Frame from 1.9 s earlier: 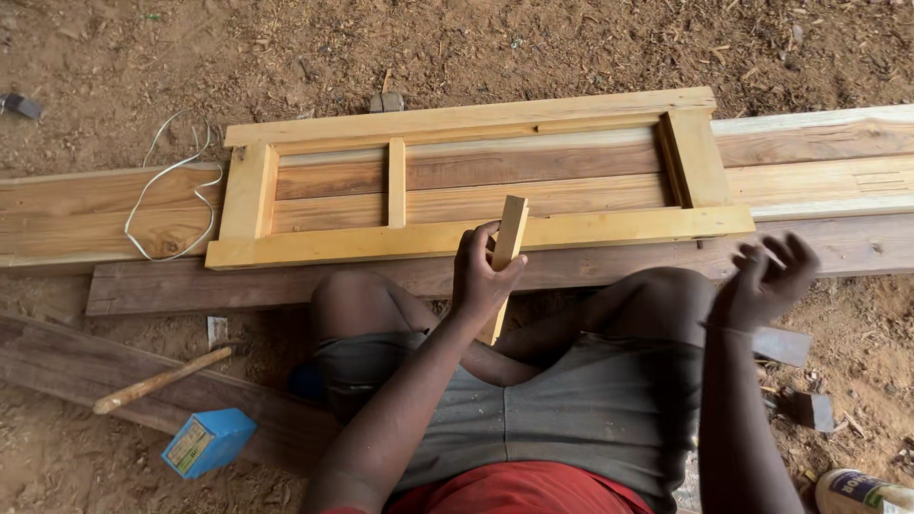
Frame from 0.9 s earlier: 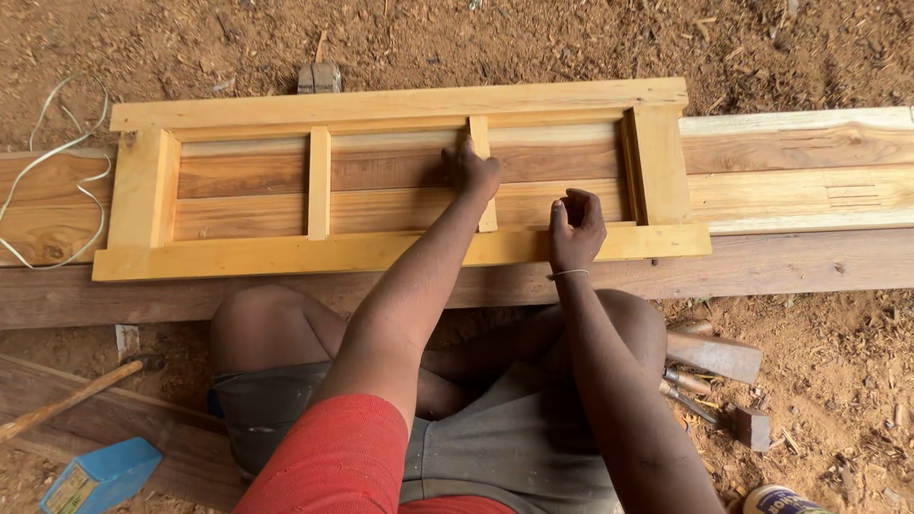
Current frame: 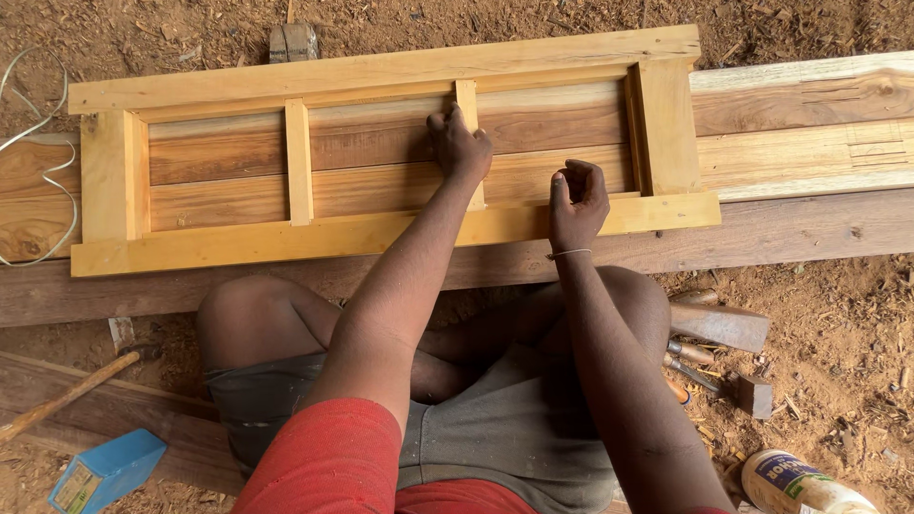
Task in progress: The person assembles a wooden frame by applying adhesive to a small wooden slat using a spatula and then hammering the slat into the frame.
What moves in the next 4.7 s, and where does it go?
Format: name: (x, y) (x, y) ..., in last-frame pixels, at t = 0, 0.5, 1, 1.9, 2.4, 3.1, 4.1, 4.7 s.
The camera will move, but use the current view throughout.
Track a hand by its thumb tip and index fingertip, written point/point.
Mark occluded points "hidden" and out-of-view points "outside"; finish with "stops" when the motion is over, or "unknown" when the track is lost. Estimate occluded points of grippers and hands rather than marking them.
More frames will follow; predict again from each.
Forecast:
short wooden slat: (470, 143) (473, 142) (469, 173) stops
blue plastic box: (121, 465) (121, 465) (121, 465) (121, 465) (121, 465) (121, 465) (121, 465) (132, 486)
blue box lid with label: (76, 487) (76, 487) (76, 487) (76, 487) (76, 487) (76, 487) (76, 487) (113, 497)
left hand: (478, 135)/(451, 104) (484, 137)/(453, 109) (473, 169)/(479, 148) (411, 329)/(442, 277) outside outside outside (158, 502)/(82, 480)
right hand: (560, 172)/(567, 164) (560, 173)/(568, 164) (482, 226)/(493, 190) (426, 415)/(401, 352) outside/(607, 333) (643, 225)/(667, 199) (586, 227)/(604, 213) (429, 353)/(421, 332)

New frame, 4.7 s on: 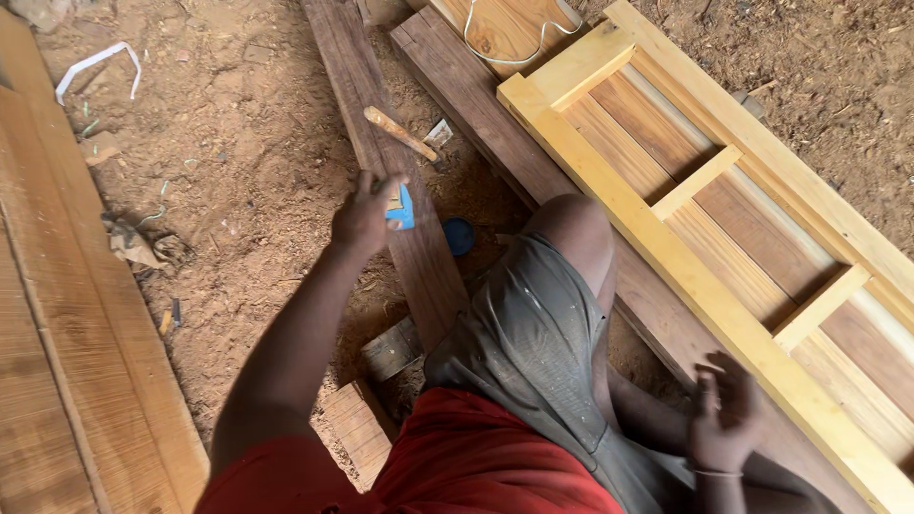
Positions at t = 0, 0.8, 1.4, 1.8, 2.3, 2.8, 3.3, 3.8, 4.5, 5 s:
blue plastic box: (403, 210) (623, 342) (591, 343) (590, 340) (598, 348) (591, 352) (556, 325) (422, 195) (409, 209) (409, 209)
blue box lid with label: (391, 203) (603, 317) (431, 254) (424, 258) stops
larger clear plastic bag of nails: hidden hidden (587, 342) (587, 338) (593, 340) (600, 343) (576, 291) (364, 210) (538, 237) (705, 372)
left hand: (399, 236)/(399, 174) (621, 359)/(616, 288) (434, 245)/(419, 239) (534, 293)/(540, 280) (574, 339)/(567, 323) (592, 331)/(594, 310) (567, 257)/(560, 264) (342, 193)/(335, 194) (546, 259)/(544, 252) (718, 361)/(723, 339)
right hand: (707, 373)/(717, 355) (563, 371)/(596, 315) (564, 360)/(599, 316) (558, 357)/(600, 314) (557, 359)/(592, 316) (553, 363)/(594, 309) (523, 338)/(566, 282) (422, 219)/(446, 182) (584, 219)/(533, 211) (780, 368)/(716, 331)

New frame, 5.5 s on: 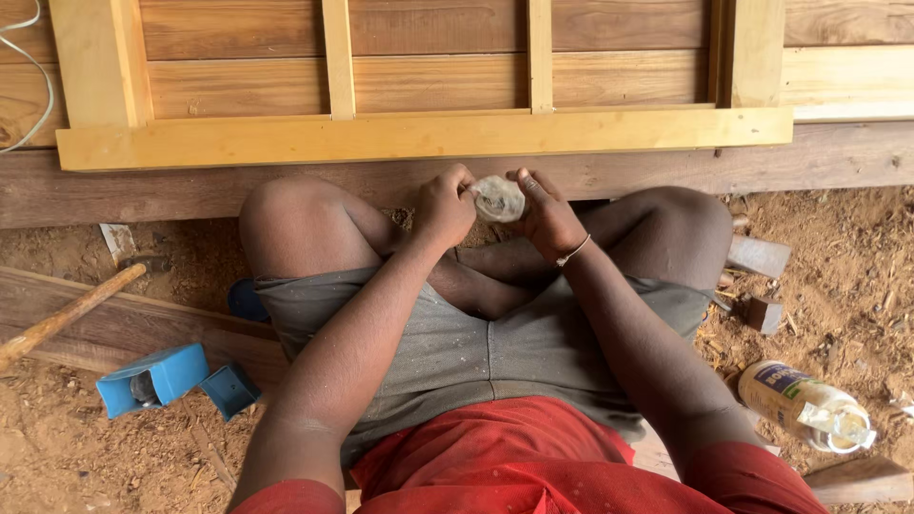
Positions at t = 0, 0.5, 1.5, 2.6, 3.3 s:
left hand: (468, 193)/(469, 192) (474, 206)/(499, 188) (479, 190)/(477, 197) (493, 189)/(488, 193) (494, 188)/(490, 194)
right hand: (528, 176)/(505, 180) (514, 194)/(523, 167) (509, 204)/(508, 203) (515, 199)/(514, 190) (516, 189)/(519, 190)

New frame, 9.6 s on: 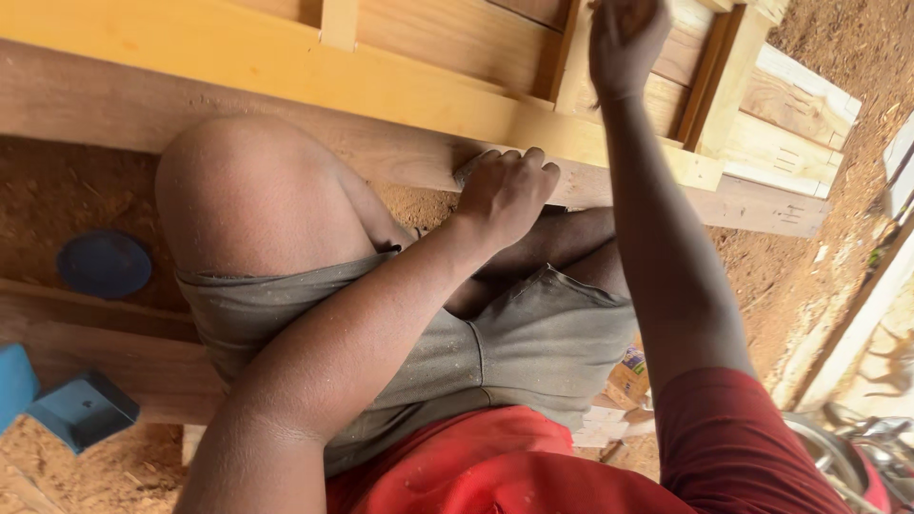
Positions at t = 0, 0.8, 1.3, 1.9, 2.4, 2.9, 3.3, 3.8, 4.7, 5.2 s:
larger clear plastic bag of nails: (470, 170) (493, 192) (483, 185) (470, 180) (473, 183) (484, 174) stops
left hand: (534, 179)/(535, 183) (476, 208)/(494, 190) (460, 196)/(460, 206) (459, 193)/(458, 191) (469, 193)/(471, 189) outside outside outside outside outside
right hand: (613, 4)/(609, 2) (540, 187)/(547, 187) (503, 201)/(508, 194) (493, 190)/(490, 180) (498, 183)/(497, 180) (495, 177)/(498, 177) (481, 167)/(491, 168) (488, 169)/(496, 168) (497, 166)/(501, 168) (118, 491)/outside

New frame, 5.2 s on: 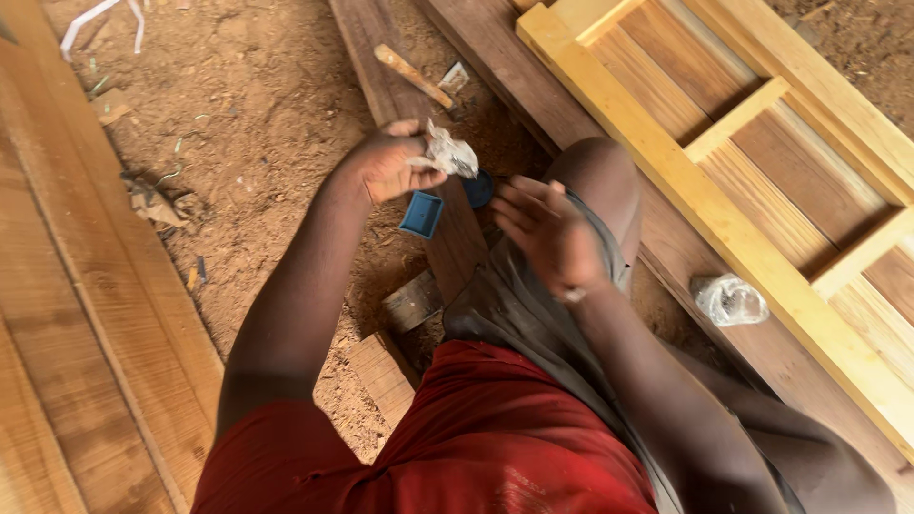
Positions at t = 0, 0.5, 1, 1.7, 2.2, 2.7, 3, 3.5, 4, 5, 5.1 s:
blue plastic box: (440, 170) (440, 170) (440, 170) (440, 170) (440, 170) (440, 170) (440, 170) (457, 154) (467, 184) (449, 162) (448, 162)
small clear plastic bag of nails: (450, 154) (576, 231) (671, 323) (669, 323) (673, 328) (670, 323) (662, 321) (658, 321) (654, 321) (646, 321) (645, 321)
left hand: (435, 141)/(443, 131) (584, 193)/(586, 191) (690, 362)/(698, 344) (694, 327)/(695, 322) (706, 330)/(706, 321) (683, 332)/(693, 321) (662, 328)/(677, 297) (470, 169)/(428, 121) (482, 211)/(470, 148) (459, 203)/(447, 162) (468, 203)/(448, 164)
right hand: (553, 183)/(515, 184) (625, 217)/(587, 197) (735, 334)/(685, 292) (738, 337)/(687, 300) (737, 338)/(682, 303) (759, 342)/(681, 298) (740, 333)/(677, 298) (703, 310)/(660, 295) (697, 307)/(656, 293) (686, 307)/(648, 295) (685, 307)/(647, 295)

